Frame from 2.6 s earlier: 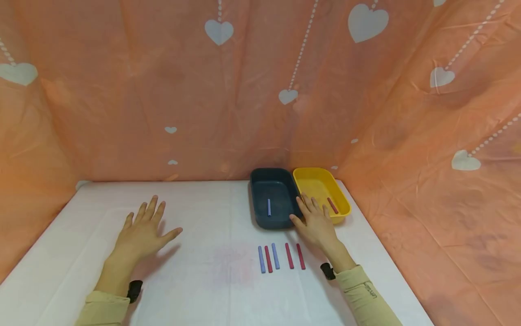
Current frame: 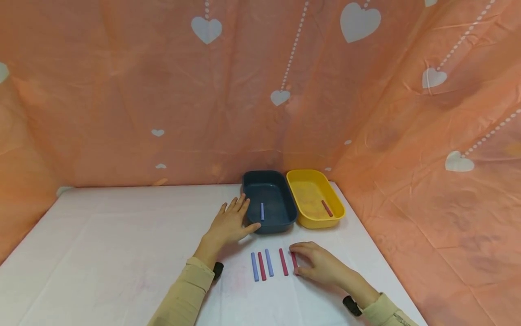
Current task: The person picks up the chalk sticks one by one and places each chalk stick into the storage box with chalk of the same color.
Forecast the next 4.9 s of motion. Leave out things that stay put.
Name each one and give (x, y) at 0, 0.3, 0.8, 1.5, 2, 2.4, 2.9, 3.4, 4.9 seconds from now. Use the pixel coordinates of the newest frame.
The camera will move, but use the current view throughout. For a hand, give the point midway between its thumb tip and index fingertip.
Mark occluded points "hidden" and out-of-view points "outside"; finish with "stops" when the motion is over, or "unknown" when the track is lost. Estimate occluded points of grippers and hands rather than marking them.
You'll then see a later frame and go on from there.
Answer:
red chalk stick: (295, 262) (294, 261) (294, 262) (293, 256) (297, 235) (303, 218) (307, 206) (307, 202) (303, 207)
right hand: (289, 261) (289, 262) (288, 264) (288, 257) (293, 236) (298, 220) (303, 208) (303, 202) (302, 202)

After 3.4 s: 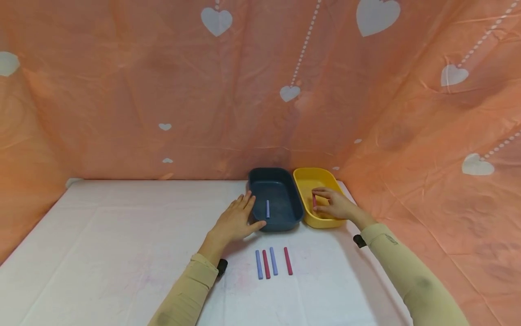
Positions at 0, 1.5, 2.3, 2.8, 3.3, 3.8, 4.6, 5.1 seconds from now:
right hand: (310, 201) (309, 201) (310, 210) (301, 235) (286, 251) (281, 263) (282, 264) (285, 256)

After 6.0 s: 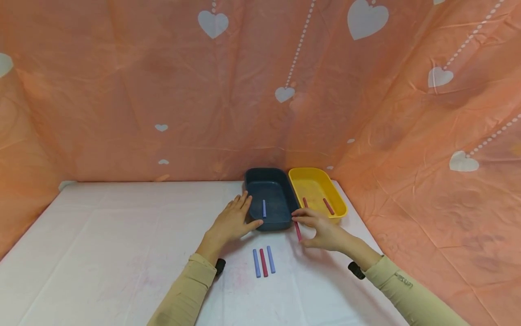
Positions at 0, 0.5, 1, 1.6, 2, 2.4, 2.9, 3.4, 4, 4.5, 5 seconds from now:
red chalk stick: (298, 231) (303, 217) (309, 202) (315, 201) (313, 205) stops
right hand: (293, 232) (299, 217) (304, 204) (311, 201) (309, 206) (308, 207) (307, 208) (307, 206) (309, 200) (306, 209) (290, 228)

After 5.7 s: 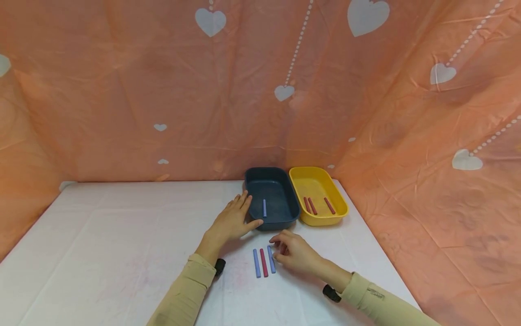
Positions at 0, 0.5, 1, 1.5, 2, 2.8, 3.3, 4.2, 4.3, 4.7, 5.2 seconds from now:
blue chalk stick: (271, 259) (271, 259) (271, 259) (270, 258) (271, 258) (272, 241) (280, 216) (274, 203) (273, 203) (269, 204) (269, 206)
right hand: (269, 251) (264, 255) (263, 255) (263, 253) (264, 254) (268, 235) (276, 210) (269, 198) (268, 198) (264, 199) (264, 202)

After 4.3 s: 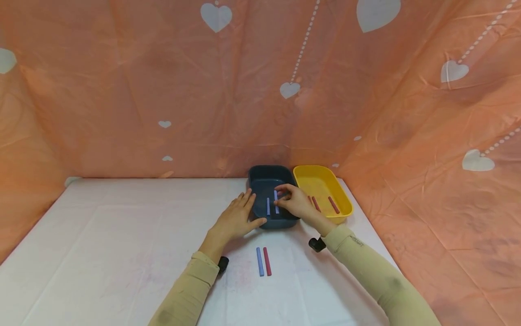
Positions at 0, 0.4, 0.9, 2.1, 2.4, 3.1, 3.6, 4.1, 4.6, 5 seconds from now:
right hand: (271, 197) (268, 198) (268, 200) (267, 201) (269, 198) (278, 213) (274, 234) (265, 248) (262, 254) (261, 255)

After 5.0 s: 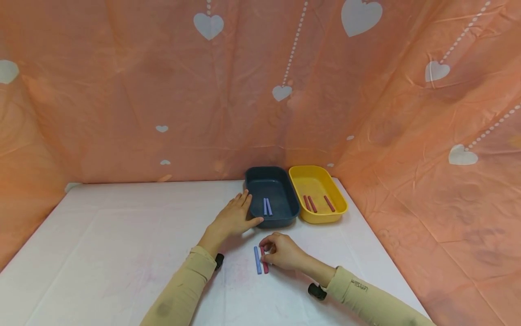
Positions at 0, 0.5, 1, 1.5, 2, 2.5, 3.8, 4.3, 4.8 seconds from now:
red chalk stick: (265, 259) (264, 259) (264, 259) (267, 256) (279, 235) (295, 215) (314, 196) (317, 201) (317, 202)
right hand: (257, 254) (257, 254) (258, 253) (262, 248) (274, 229) (291, 209) (310, 191) (311, 195) (311, 199)

